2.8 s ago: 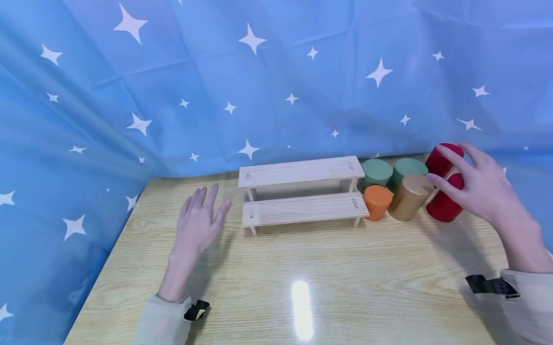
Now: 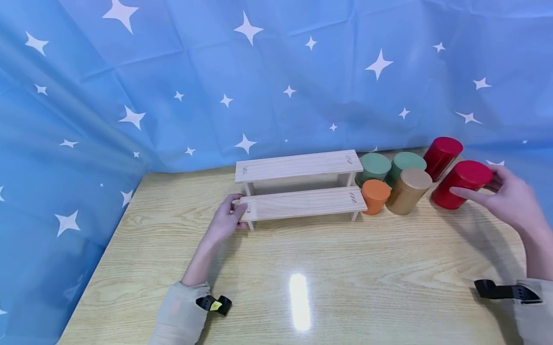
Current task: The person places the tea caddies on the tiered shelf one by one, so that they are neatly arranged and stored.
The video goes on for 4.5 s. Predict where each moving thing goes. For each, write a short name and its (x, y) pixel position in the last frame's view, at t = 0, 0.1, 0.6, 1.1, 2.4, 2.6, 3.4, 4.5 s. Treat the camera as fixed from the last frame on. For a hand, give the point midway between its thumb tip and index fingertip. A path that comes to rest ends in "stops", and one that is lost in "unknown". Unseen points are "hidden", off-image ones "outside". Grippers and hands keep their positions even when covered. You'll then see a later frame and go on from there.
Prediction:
red cylindrical tea caddy: (461, 184) (466, 181) (486, 166) (473, 159) (325, 188) (313, 192) (281, 194) (263, 191)
right hand: (472, 180) (478, 176) (499, 157) (487, 152) (330, 183) (318, 187) (282, 191) (265, 186)

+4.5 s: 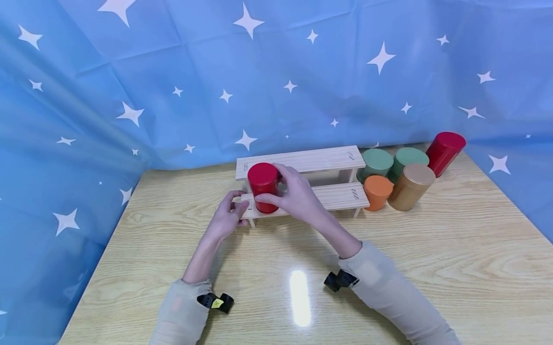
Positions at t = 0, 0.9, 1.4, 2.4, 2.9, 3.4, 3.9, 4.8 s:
right hand: (267, 183) (289, 178) (320, 169) (385, 164) (413, 163) (427, 165) (420, 171) (426, 171)

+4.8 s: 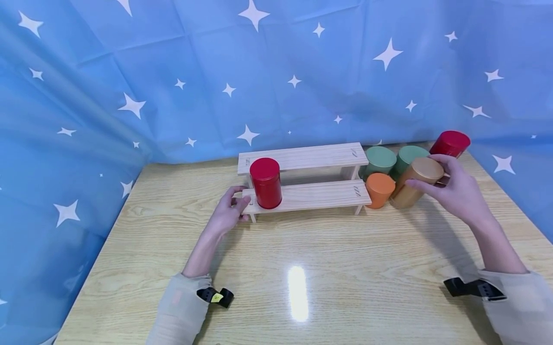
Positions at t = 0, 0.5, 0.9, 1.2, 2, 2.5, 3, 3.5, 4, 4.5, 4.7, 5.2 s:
gold cylindrical tea caddy: (417, 183) (434, 166) (416, 163) (392, 166) (332, 180) (313, 184) (306, 181) stops
right hand: (429, 170) (443, 157) (427, 153) (401, 155) (337, 169) (316, 173) (308, 169) (309, 169) (325, 166) (352, 168) (362, 168) (379, 174)

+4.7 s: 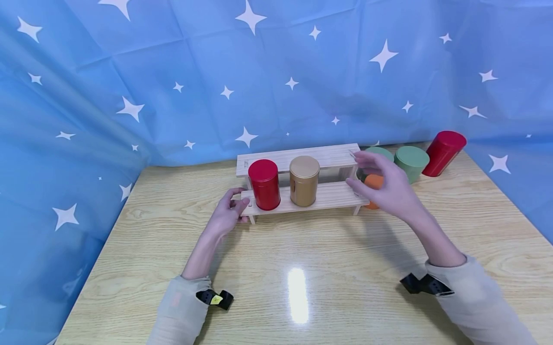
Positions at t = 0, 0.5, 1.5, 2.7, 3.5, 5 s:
short orange tea caddy: (374, 188) (374, 188) (376, 189) (382, 177) (351, 184) (338, 185)
right hand: (360, 169) (377, 174) (381, 184) (390, 170) (357, 178) (361, 167)

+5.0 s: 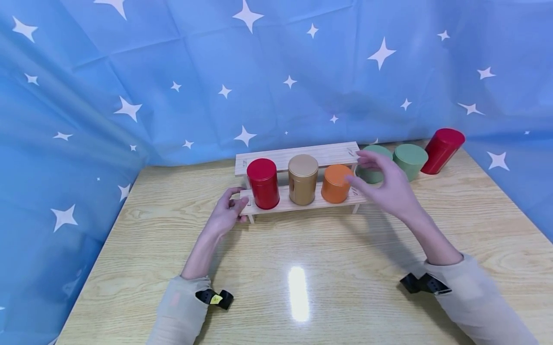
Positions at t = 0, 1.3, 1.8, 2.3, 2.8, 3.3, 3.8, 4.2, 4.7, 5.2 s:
red cylindrical tea caddy: (442, 150) (442, 150) (442, 151) (443, 151) (450, 144) (450, 124) (408, 117) (366, 115) (319, 114) (284, 126)
right hand: (359, 165) (462, 135) (461, 139) (456, 141) (465, 133) (467, 113) (422, 107) (378, 106) (327, 105) (290, 116)

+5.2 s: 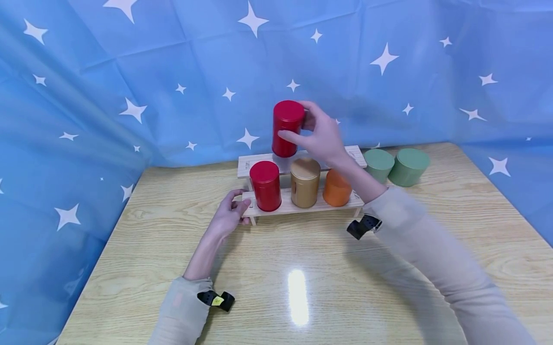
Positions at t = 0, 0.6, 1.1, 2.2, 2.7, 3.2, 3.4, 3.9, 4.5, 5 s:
red cylindrical tea caddy: (287, 128) (264, 138) (260, 142) stops
short green tea caddy: (409, 167) (409, 167) (409, 167) (409, 167) (409, 167) (409, 167) (409, 167) (409, 167) (407, 166) (416, 149)
right hand: (293, 118) (269, 129) (266, 135) (308, 113) (351, 113) (390, 122) (403, 128) (417, 143) (416, 157) (428, 138)

